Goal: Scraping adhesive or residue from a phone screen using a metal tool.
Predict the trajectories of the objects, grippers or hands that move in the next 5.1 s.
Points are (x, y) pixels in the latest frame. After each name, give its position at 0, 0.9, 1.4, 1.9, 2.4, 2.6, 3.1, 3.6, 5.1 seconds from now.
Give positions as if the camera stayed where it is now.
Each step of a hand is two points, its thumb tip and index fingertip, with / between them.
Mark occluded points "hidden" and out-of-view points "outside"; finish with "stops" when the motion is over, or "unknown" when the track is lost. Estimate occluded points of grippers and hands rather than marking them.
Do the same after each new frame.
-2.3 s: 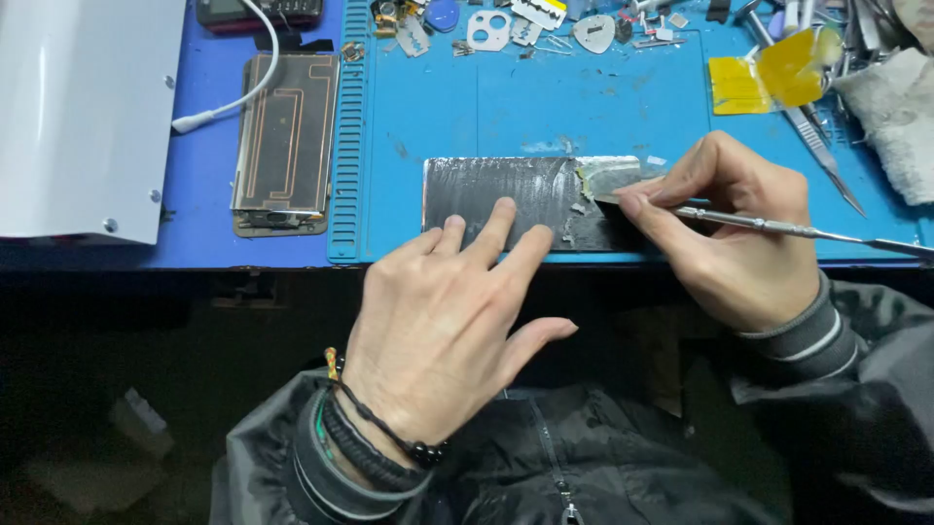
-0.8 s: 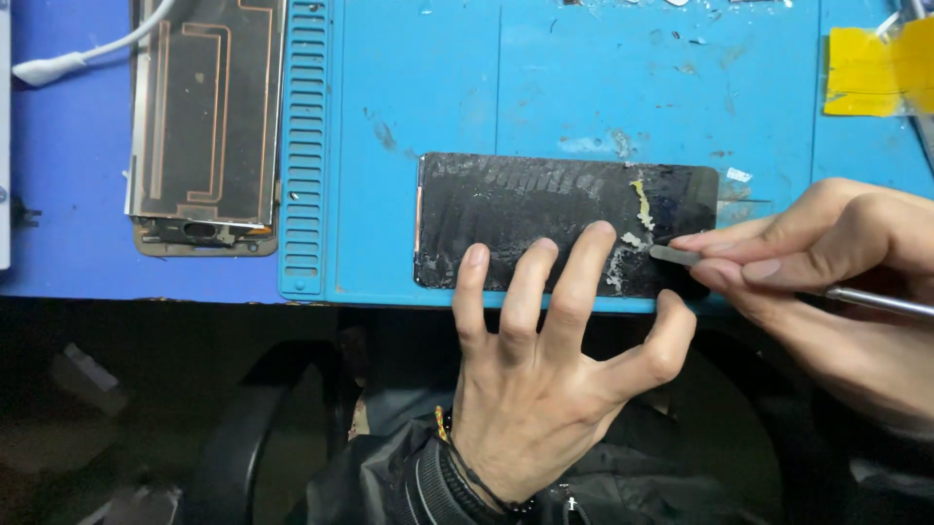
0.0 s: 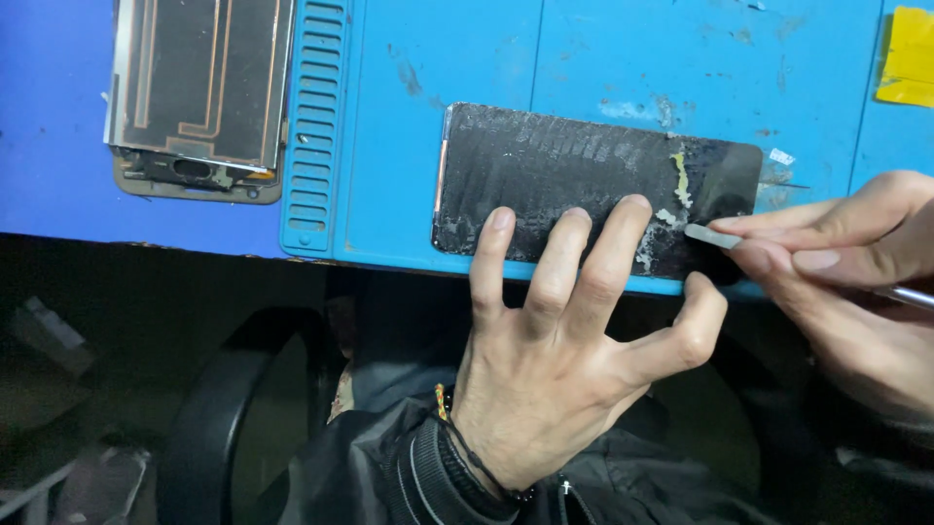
metal scraper tool: (890, 292) (893, 282) (893, 279) (893, 274) (897, 277) (901, 288) (916, 236) (918, 240) (917, 277)
left hand: (648, 296)/(694, 280) (634, 284)/(693, 275) (633, 287)/(692, 279) (634, 293)/(691, 278) (639, 289)/(694, 276) (644, 293)/(693, 276) (648, 301)/(694, 278) (646, 301)/(696, 277) (665, 309)/(695, 279)
right hand: (758, 249)/(755, 258) (767, 252)/(801, 235) (763, 249)/(798, 241) (765, 246)/(804, 245) (772, 255)/(816, 238) (775, 262)/(823, 240) (834, 210)/(859, 198) (799, 233)/(843, 198) (767, 238)/(831, 243)

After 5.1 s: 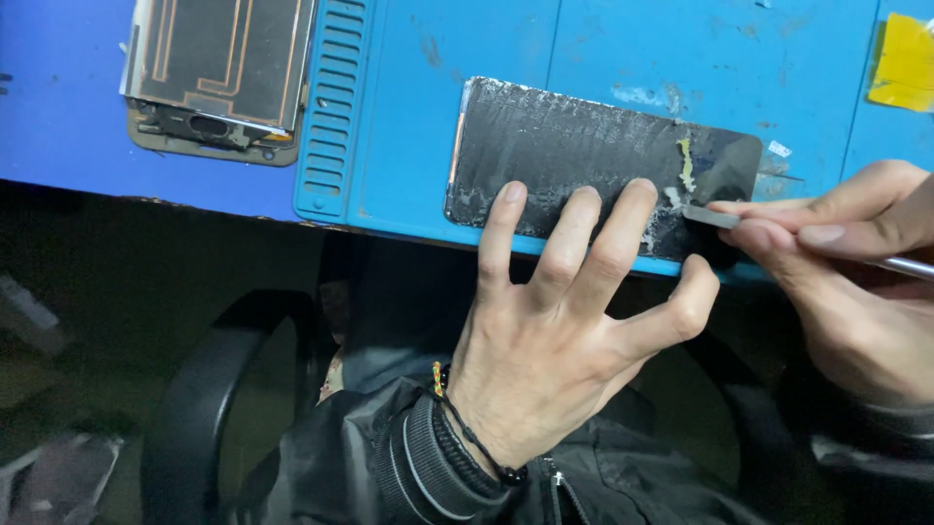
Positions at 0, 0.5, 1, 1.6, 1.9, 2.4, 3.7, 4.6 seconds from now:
metal scraper tool: (893, 262) (884, 260) (879, 259) (877, 263) (880, 272) (882, 273) (878, 274) (870, 255)
left hand: (660, 291)/(692, 257) (656, 288)/(693, 257) (657, 286)/(691, 256) (656, 290)/(686, 260) (655, 292)/(689, 258) (657, 293)/(691, 260) (629, 285)/(687, 258) (636, 286)/(686, 254)
right hand: (756, 227)/(815, 231) (751, 228)/(808, 225) (745, 215)/(765, 233) (742, 227)/(802, 234) (746, 231)/(808, 225) (751, 242)/(804, 241) (751, 233)/(765, 248) (745, 230)/(803, 220)

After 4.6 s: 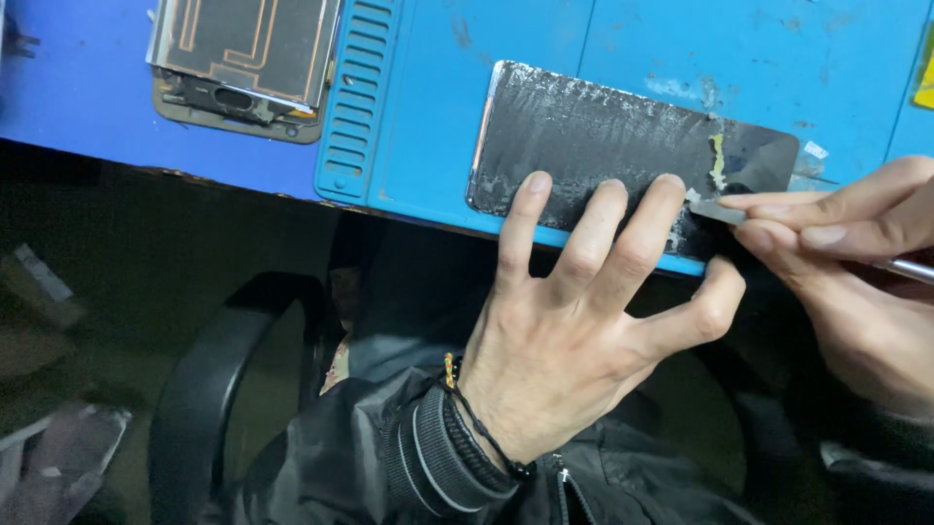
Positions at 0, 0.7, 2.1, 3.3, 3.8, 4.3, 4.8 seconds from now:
metal scraper tool: (902, 267) (908, 278) (895, 280) (896, 287) (890, 288) (896, 288) (911, 290)
left hand: (658, 286)/(716, 256) (652, 293)/(712, 264) (649, 286)/(721, 256) (656, 291)/(716, 258) (647, 285)/(718, 260) (677, 294)/(725, 260) (691, 309)/(732, 264)
right hand: (771, 235)/(833, 228) (779, 245)/(829, 256) (765, 251)/(824, 252) (769, 254)/(833, 248) (758, 243)/(800, 267) (746, 245)/(837, 246) (747, 251)/(839, 257)

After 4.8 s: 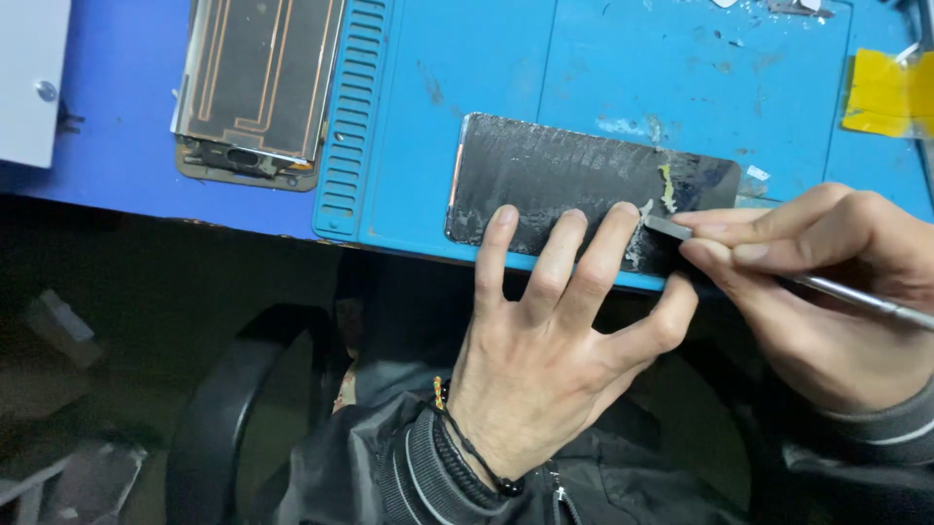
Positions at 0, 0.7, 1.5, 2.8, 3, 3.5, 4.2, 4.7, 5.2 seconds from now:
metal scraper tool: (843, 293) (903, 316) (877, 314) (880, 244) (867, 289) (857, 303) (852, 307) stops
left hand: (652, 320)/(678, 277) (639, 363)/(686, 293) (646, 364)/(693, 294) (610, 312)/(674, 272) (611, 308)/(674, 272) (621, 308)/(673, 267) (647, 314)/(675, 269) stops
right hand: (701, 264)/(777, 266) (723, 267)/(817, 299) (722, 266)/(810, 310) (739, 255)/(827, 240) (730, 271)/(807, 274) (722, 269)/(806, 290) (705, 266)/(778, 290) (703, 262)/(782, 290) (714, 266)/(798, 291)

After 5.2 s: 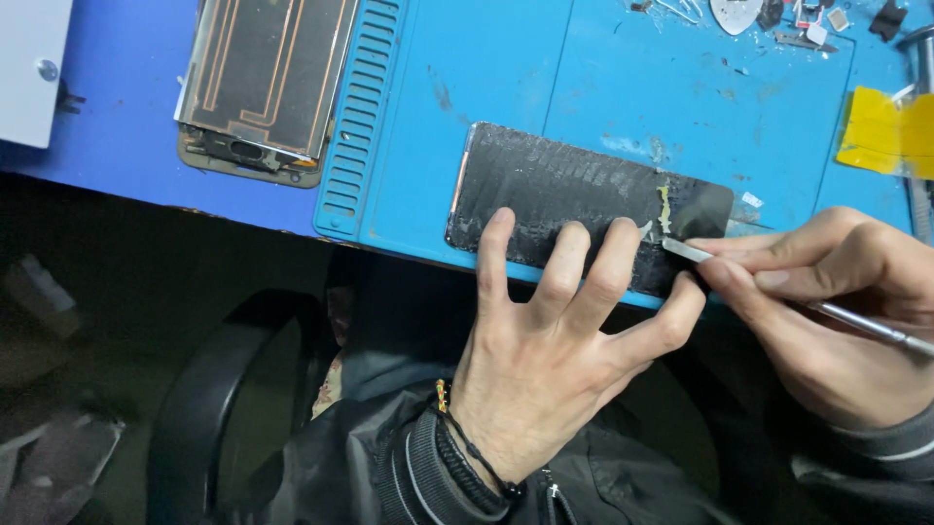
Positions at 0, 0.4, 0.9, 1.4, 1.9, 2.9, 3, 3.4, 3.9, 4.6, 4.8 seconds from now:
metal scraper tool: (852, 319) (838, 312) (834, 312) (845, 317) (844, 313) (837, 316) (835, 317) (841, 320) (841, 324) (857, 317) (850, 318)
right hand: (718, 275)/(803, 304) (699, 268)/(789, 300) (698, 267)/(780, 294) (717, 278)/(804, 300) (714, 280)/(790, 298) (699, 272)/(778, 296) (696, 275)/(772, 299) (711, 284)/(783, 299) (705, 280)/(787, 306) (728, 277)/(811, 301) (713, 277)/(798, 303)

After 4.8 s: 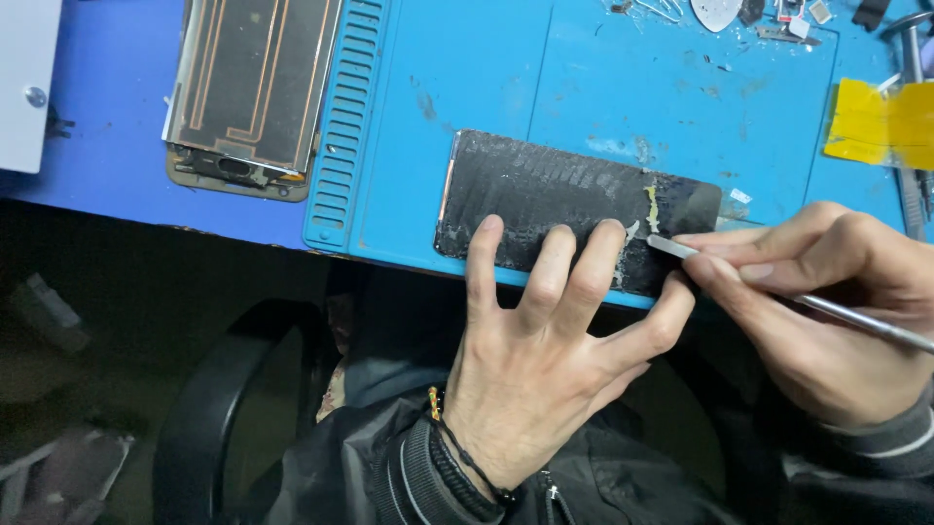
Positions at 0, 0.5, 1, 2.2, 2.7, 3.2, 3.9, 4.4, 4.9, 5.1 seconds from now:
right hand: (703, 273)/(786, 297) (696, 268)/(774, 294) (690, 261)/(772, 290) (709, 273)/(783, 296) (703, 268)/(779, 294) (689, 254)/(765, 289) (689, 255)/(765, 283) (699, 260)/(781, 289) (707, 267)/(790, 306) (687, 261)/(755, 289)

